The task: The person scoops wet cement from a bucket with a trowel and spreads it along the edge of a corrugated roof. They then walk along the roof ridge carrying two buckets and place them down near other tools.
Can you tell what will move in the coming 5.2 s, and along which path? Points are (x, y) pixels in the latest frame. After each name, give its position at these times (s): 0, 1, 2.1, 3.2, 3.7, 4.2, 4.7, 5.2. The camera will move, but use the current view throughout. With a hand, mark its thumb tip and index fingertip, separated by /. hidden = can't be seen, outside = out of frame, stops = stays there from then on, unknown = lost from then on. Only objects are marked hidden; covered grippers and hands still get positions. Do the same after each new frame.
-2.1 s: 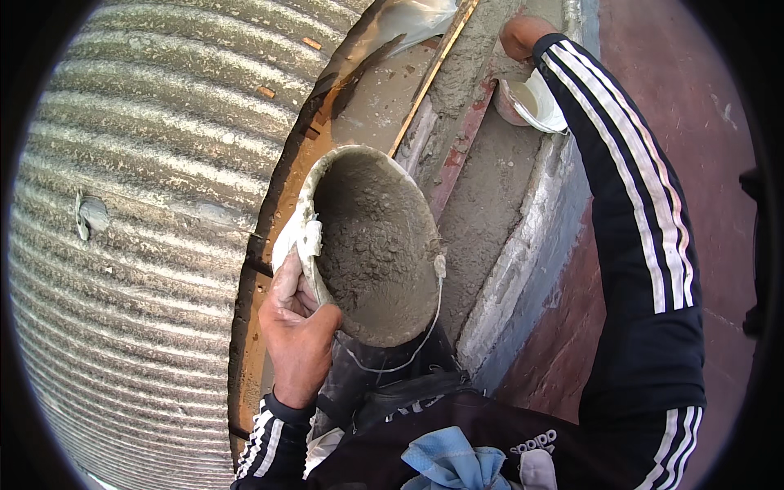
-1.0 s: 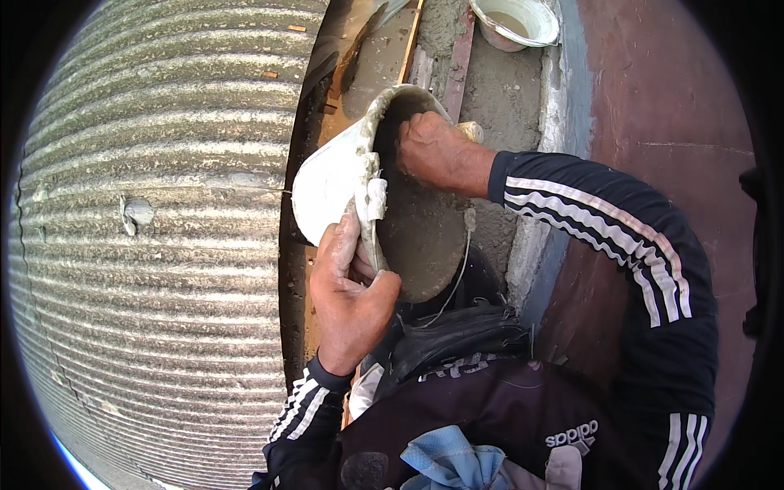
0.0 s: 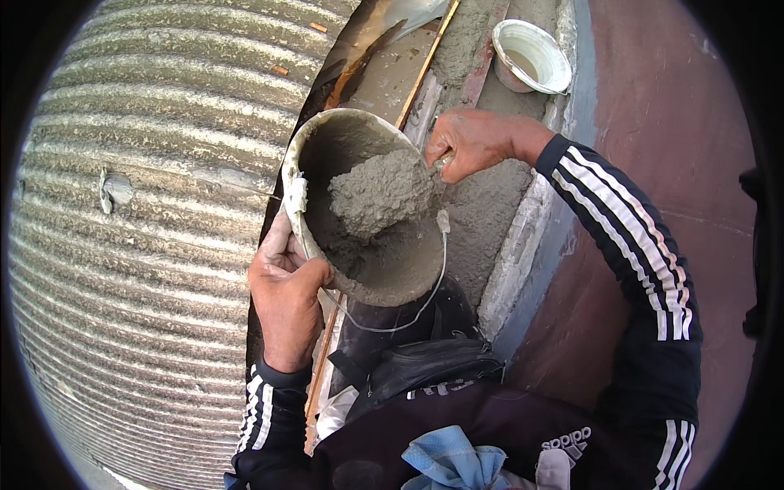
white cement-stained bucket: (365, 206) (357, 209) (383, 218) (368, 241) (368, 175) (356, 179) (357, 195) (334, 148)
wooden-handled trowel: (414, 181) (506, 79) (381, 168) (373, 259) (423, 163) (457, 87) (372, 177) (357, 78)
left hand: (326, 265)/(301, 199) (330, 278)/(304, 213) (311, 266)/(309, 187) (340, 319)/(311, 238) (314, 224)/(303, 167) (308, 235)/(289, 177) (290, 227)/(280, 169) (218, 186)/(202, 118)
right hand: (455, 169)/(462, 160) (515, 98)/(521, 95) (384, 199)/(387, 188) (399, 268)/(404, 264) (443, 172)/(452, 176) (466, 82)/(451, 84) (405, 207)/(403, 194) (376, 134)/(382, 116)

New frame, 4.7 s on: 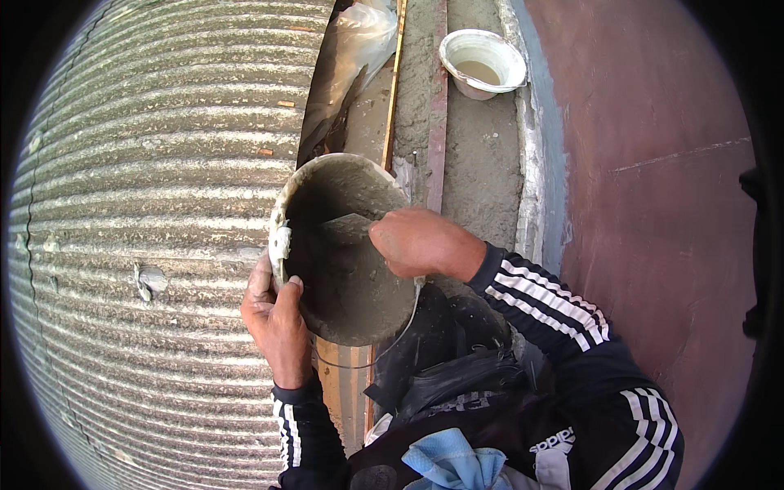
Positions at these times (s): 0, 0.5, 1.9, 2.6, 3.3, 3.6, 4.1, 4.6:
white cement-stained bucket: (345, 250) (306, 222) (334, 223) (330, 213) (317, 213) (297, 199) (319, 220) (303, 196)
wooden-handled trowel: (361, 229) (316, 154) (408, 146) (420, 140) (329, 197) (364, 211) (349, 206) (289, 252)
left hand: (297, 288)/(279, 244) (230, 270)/(204, 225) (288, 268)/(268, 241) (276, 251)/(257, 220) (225, 244)/(210, 188) (213, 234)/(186, 185) (236, 257)/(216, 197) (206, 308)/(161, 241)
right hand: (396, 247)/(393, 236) (347, 195)/(348, 178) (418, 149)/(405, 155) (421, 179)/(428, 154) (360, 241)/(361, 229) (398, 247)/(404, 244) (342, 243)/(358, 240) (281, 261)/(283, 282)

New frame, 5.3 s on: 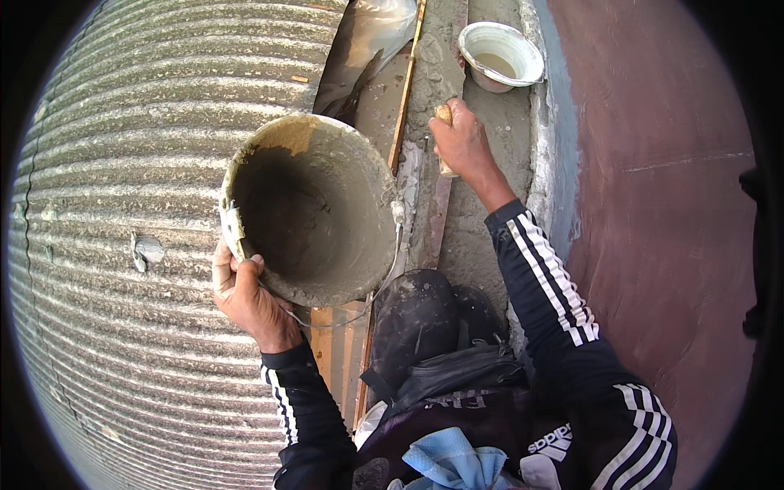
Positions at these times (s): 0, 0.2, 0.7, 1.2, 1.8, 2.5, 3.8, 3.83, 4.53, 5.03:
white cement-stained bucket: (311, 209) (309, 220) (333, 213) (299, 216) (324, 198) (301, 208) (355, 204) (360, 202) (375, 201) (408, 245)
wooden-handled trowel: (443, 108) (440, 93) (353, 176) (299, 228) (343, 156) (350, 199) (489, 155) (492, 165) hidden hidden
left hand: (247, 258)/(229, 231) (249, 274)/(230, 244) (259, 261)/(240, 216) (206, 263)/(186, 210) (235, 232)/(202, 164) (235, 255)/(213, 221) (300, 253)/(277, 219) (307, 248)/(283, 214) (375, 157)/(350, 130) (204, 301)/(182, 303)
right hand: (433, 120)/(445, 112) (435, 99)/(447, 94) (365, 218)/(371, 219) (335, 277)/(332, 270) (355, 203)/(352, 193) (383, 198)/(352, 214) (480, 167)/(479, 168) (482, 174)/(481, 175) (480, 248)/(496, 237) (563, 89)/(574, 111)

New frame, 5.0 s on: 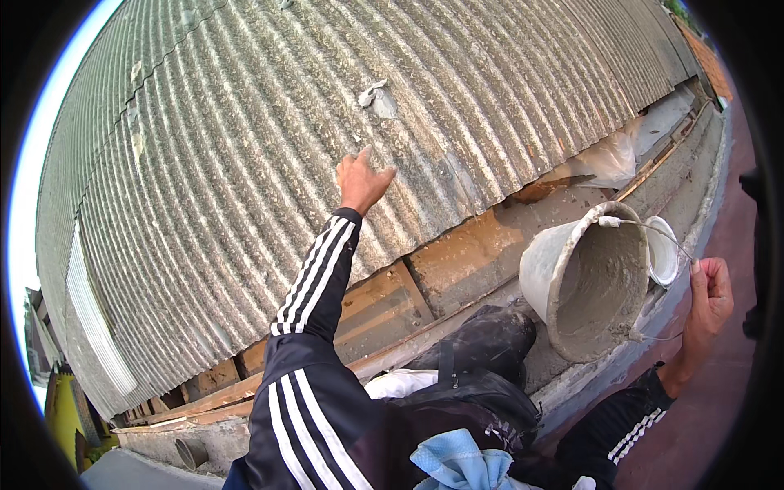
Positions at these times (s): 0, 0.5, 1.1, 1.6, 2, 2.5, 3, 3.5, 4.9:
white cement-stained bucket: (588, 279) (631, 341) (542, 372) (507, 373) (545, 350) (482, 404) (385, 448) (351, 459) hidden
left hand: (395, 172)/(369, 153) (292, 174)/(259, 147) (283, 161)/(257, 137) (276, 171)/(272, 159) (272, 170)/(276, 162) (284, 169)/(279, 171) (260, 184)/(272, 164) (251, 294)/(248, 255) (127, 403)/(133, 392)
right hand: (698, 264)/(696, 276) (726, 333)/(720, 354) (702, 397)/(699, 406) (649, 384)/(647, 390) (607, 391)/(605, 402) (559, 446)/(555, 455) (434, 486)/(438, 486) outside unknown

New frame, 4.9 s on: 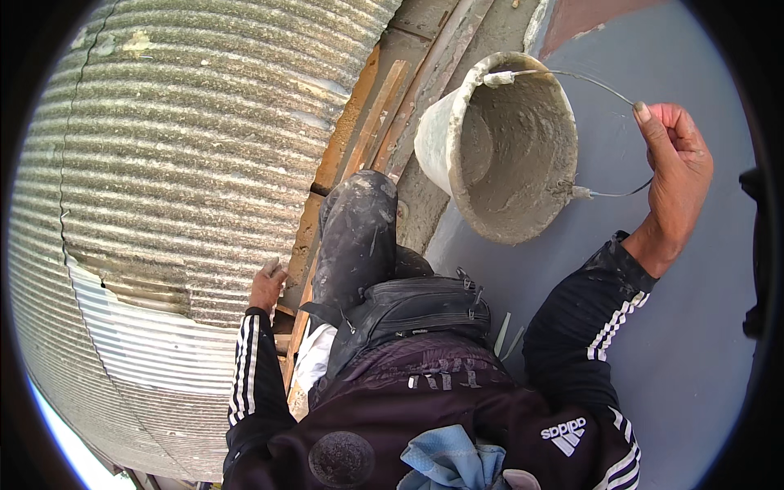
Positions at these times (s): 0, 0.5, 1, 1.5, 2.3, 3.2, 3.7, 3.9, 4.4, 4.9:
white cement-stained bucket: (500, 147) (503, 154) (453, 158) (386, 231) (384, 243) (384, 245) stops
long reddish straightedge bar: (441, 73) (441, 73) (441, 73) (441, 73) (399, 160) (399, 164) (403, 162) (403, 163) (404, 162) (434, 100)
left hand: (287, 270)/(279, 261) (305, 287)/(297, 277) (316, 287)/(307, 277) (352, 235)/(349, 229) (392, 206)/(379, 199) (392, 206)/(382, 201) (395, 203)/(384, 201) (395, 203)/(386, 202) (396, 204)/(387, 202) (399, 210)/(384, 198)
right hand: (637, 104)/(642, 117) (572, 138)/(584, 150) (499, 156)/(512, 167) (394, 255)/(404, 259) (356, 282)/(364, 282) (357, 286)/(365, 286) (360, 283)/(368, 284) (361, 283)/(369, 283) (362, 281)/(371, 283) (361, 286)/(368, 291)

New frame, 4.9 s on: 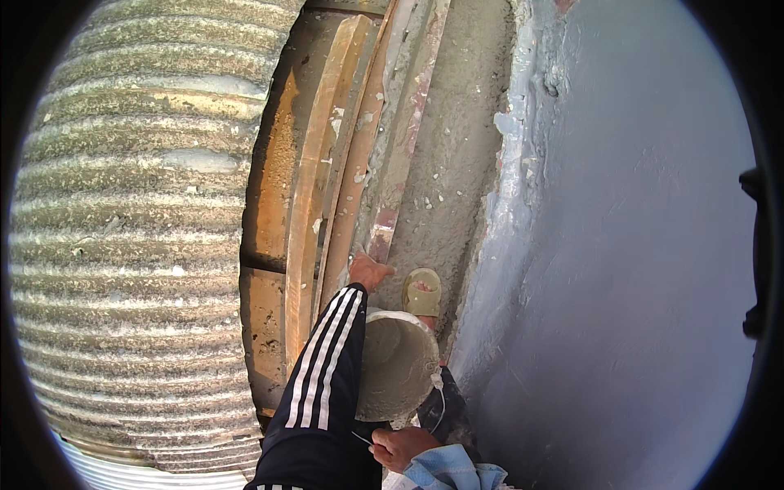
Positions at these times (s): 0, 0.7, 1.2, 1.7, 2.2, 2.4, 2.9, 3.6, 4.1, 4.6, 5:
white cement-stained bucket: (397, 365) (404, 423) outside (651, 474) (550, 335) (532, 309) hidden hidden hidden hidden outside
dark grey bucket: hidden hidden hidden hidden (366, 455) (366, 455) (366, 455) (369, 440) outside outside outside
left hand: (393, 273)/(362, 257) (301, 347)/(286, 327) outside outside outside outside (403, 459)/(403, 450) (346, 429)/(355, 414) outside outside outside
right hand: (371, 449)/(385, 449) (407, 485)/(416, 475) unknown

